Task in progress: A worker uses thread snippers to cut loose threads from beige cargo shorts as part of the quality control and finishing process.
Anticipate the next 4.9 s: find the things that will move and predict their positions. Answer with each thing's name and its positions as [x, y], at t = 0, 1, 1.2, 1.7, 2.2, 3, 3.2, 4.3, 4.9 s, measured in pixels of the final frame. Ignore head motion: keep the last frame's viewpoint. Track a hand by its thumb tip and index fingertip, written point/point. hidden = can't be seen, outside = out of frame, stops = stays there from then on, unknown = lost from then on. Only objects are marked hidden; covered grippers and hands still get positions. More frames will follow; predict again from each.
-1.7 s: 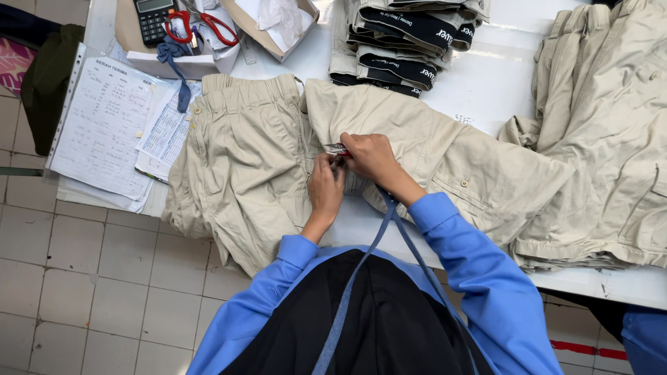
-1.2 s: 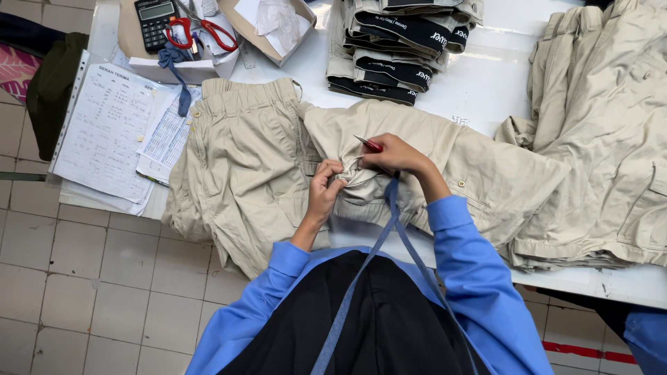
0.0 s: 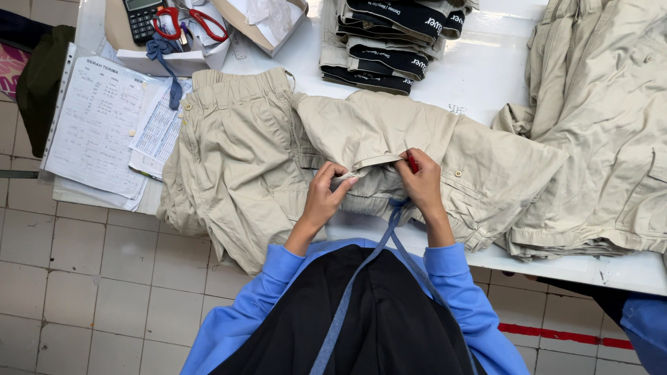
beige cargo shorts: [425, 148] [419, 150] [417, 150] [419, 149] [420, 150] [412, 151] [410, 155] [409, 146] [407, 146]
red thread snippers: [412, 162] [386, 180] [393, 187] [383, 191] [414, 185] [449, 172] [449, 191] [471, 168] [450, 189]
left hand: [355, 179]/[348, 177] [365, 186]/[366, 183] [364, 186]/[363, 184] [363, 188]/[361, 187] [359, 188]/[356, 185] [298, 163]/[292, 160] [297, 163]/[293, 163] [391, 181]/[395, 172] [432, 195]/[430, 179]
right hand: [397, 163]/[397, 160] [371, 181]/[375, 163] [378, 189]/[382, 173] [370, 192]/[372, 180] [391, 184]/[401, 169] [433, 171]/[431, 159] [450, 195]/[451, 179] [455, 175]/[455, 172] [448, 193]/[449, 183]

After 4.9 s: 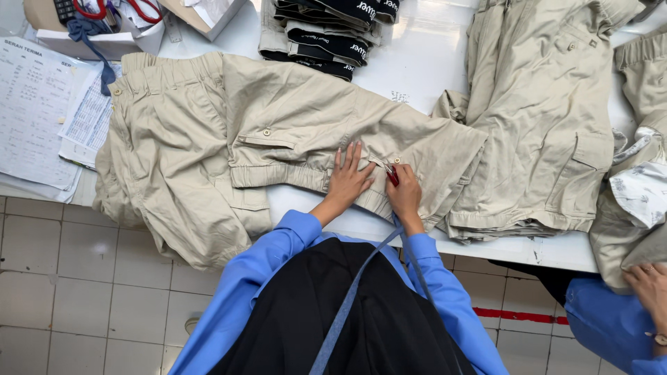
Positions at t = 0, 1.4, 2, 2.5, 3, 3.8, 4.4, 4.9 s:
beige cargo shorts: [349, 130] [352, 127] [356, 132] [355, 136] [359, 134] [358, 121] [364, 130] [359, 132]
red thread snippers: [391, 173] [408, 139] [430, 166] [433, 171] [447, 155] [423, 147] [361, 200] [397, 197]
left hand: [375, 180]/[373, 163] [374, 169]/[380, 158] [356, 165]/[365, 158] [294, 199]/[291, 173] [296, 191]/[302, 165] [289, 150]/[287, 137] [346, 197]/[351, 207] [358, 187]/[363, 196]
right hand: [389, 178]/[390, 167] [401, 149]/[400, 146] [416, 165]/[423, 168] [425, 171]/[430, 172] [435, 154]/[437, 156] [411, 147]/[416, 138] [367, 207]/[369, 199] [384, 198]/[389, 197]

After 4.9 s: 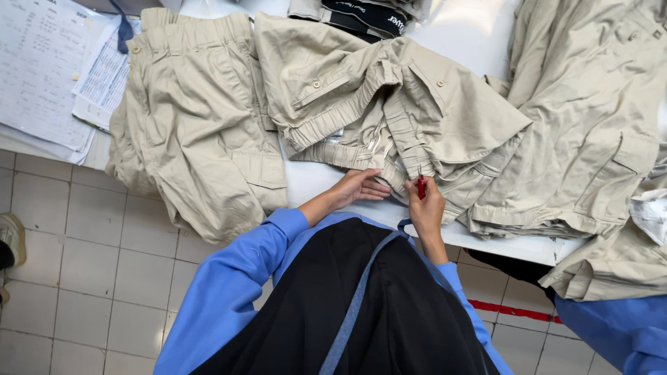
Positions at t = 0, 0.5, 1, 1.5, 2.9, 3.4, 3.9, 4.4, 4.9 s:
red thread snippers: [421, 184] [396, 180] [358, 147] [377, 151] [409, 180] [353, 160] [344, 158] [347, 160] [364, 161]
left hand: [381, 171]/[385, 181] [321, 152]/[321, 157] [329, 148]/[325, 140] [349, 153]/[350, 149] [323, 141]/[333, 146] [331, 138]/[338, 150] [333, 143]/[341, 152] [334, 142]/[344, 155] [317, 149]/[314, 151]
right hand: [407, 185]/[412, 184] [381, 178]/[390, 169] [342, 153]/[349, 145] [366, 152]/[368, 155] [398, 185]/[398, 174] [341, 164]/[350, 146] [340, 164]/[347, 153] [344, 165]/[350, 154] [351, 161]/[361, 150]

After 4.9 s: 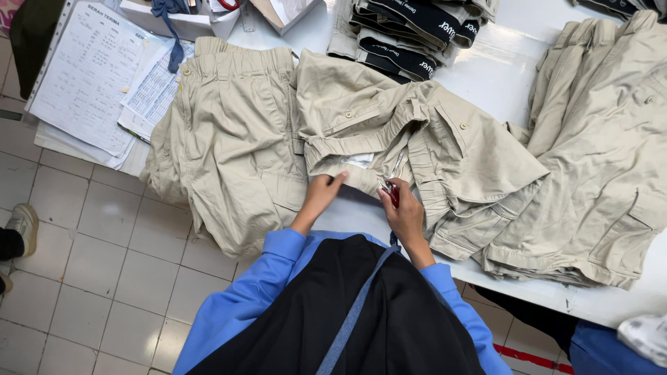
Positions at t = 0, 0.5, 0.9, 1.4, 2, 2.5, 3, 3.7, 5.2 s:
beige cargo shorts: [417, 144] [418, 145] [423, 152] [423, 153] [420, 160] [406, 157] [408, 155] [380, 177] [399, 162]
red thread snippers: [392, 193] [398, 195] [412, 190] [438, 152] [466, 131] [472, 151] [450, 218] [502, 227] [446, 207]
left hand: [346, 176]/[341, 177] [319, 146]/[324, 144] [335, 148]/[349, 147] [355, 169]/[361, 174] [313, 149]/[314, 160] [303, 141]/[302, 155] [360, 187]/[366, 154] [270, 122]/[279, 105] [419, 180]/[419, 188]
right hand: [379, 192]/[390, 182] [384, 194]/[394, 183] [398, 184]/[416, 172] [423, 154]/[452, 135] [448, 129]/[445, 133] [455, 151]/[454, 154] [428, 217]/[456, 201] [480, 221]/[476, 221] [424, 203]/[420, 211]

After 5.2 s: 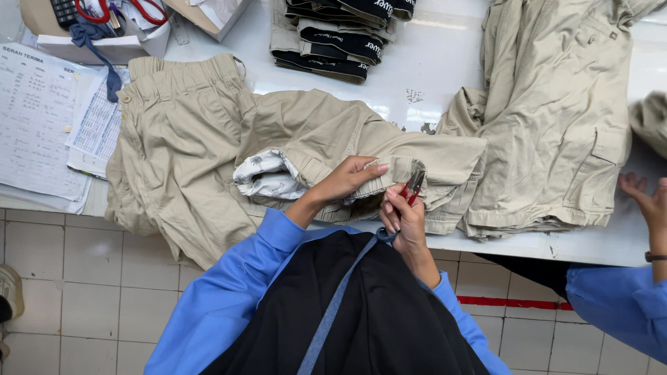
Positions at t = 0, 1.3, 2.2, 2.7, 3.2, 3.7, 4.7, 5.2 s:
red thread snippers: [413, 187] [394, 195] [434, 183] [430, 163] [387, 191] [437, 196] [448, 168] [454, 161]
left hand: [383, 165]/[385, 173] [376, 161]/[386, 166] [365, 180]/[358, 183] [382, 170]/[387, 176] [371, 174]/[374, 179] [374, 169]/[372, 177] [342, 147]/[345, 139] [298, 165]/[329, 164]
right hand: [391, 188]/[388, 197] [383, 192]/[393, 182] [417, 190]/[411, 183] [410, 172]/[411, 159] [370, 195]/[375, 191] [412, 201]/[424, 192] [437, 162]/[418, 169] [445, 156]/[429, 148]

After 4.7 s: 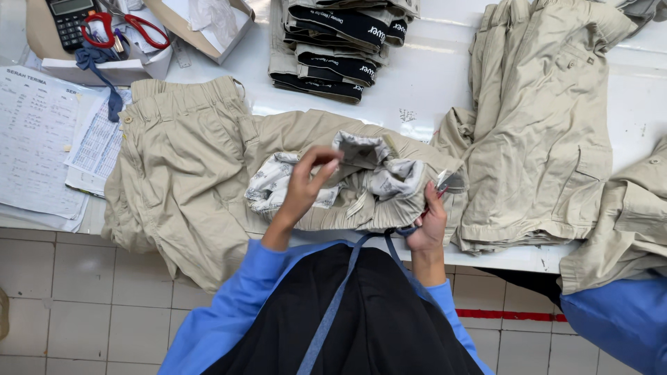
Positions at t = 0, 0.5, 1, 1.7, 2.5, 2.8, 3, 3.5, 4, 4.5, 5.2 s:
beige cargo shorts: [354, 172] [347, 164] [359, 154] [361, 155] [357, 155] [357, 156] [357, 156] [357, 155] stops
red thread snippers: [442, 186] [447, 180] [457, 191] [447, 187] [398, 195] [396, 194] [398, 193] [396, 195] [393, 189] [398, 194] [395, 189]
left hand: [340, 167]/[342, 159] [297, 183]/[326, 182] [291, 158]/[299, 148] [363, 178]/[374, 174] [369, 179]/[373, 172] [369, 181]/[372, 175] [368, 181]/[372, 175] [366, 179]/[370, 171] [359, 176]/[368, 168] [358, 175]/[375, 171] [353, 173]/[361, 177]
right hand: [431, 181]/[413, 188] [438, 175]/[423, 168] [452, 188]/[449, 181] [441, 181]/[443, 179] [392, 191]/[401, 182] [389, 189]/[399, 181] [393, 190]/[399, 183] [390, 190]/[400, 183] [388, 184]/[395, 178] [393, 186]/[400, 180] [378, 180]/[394, 166]

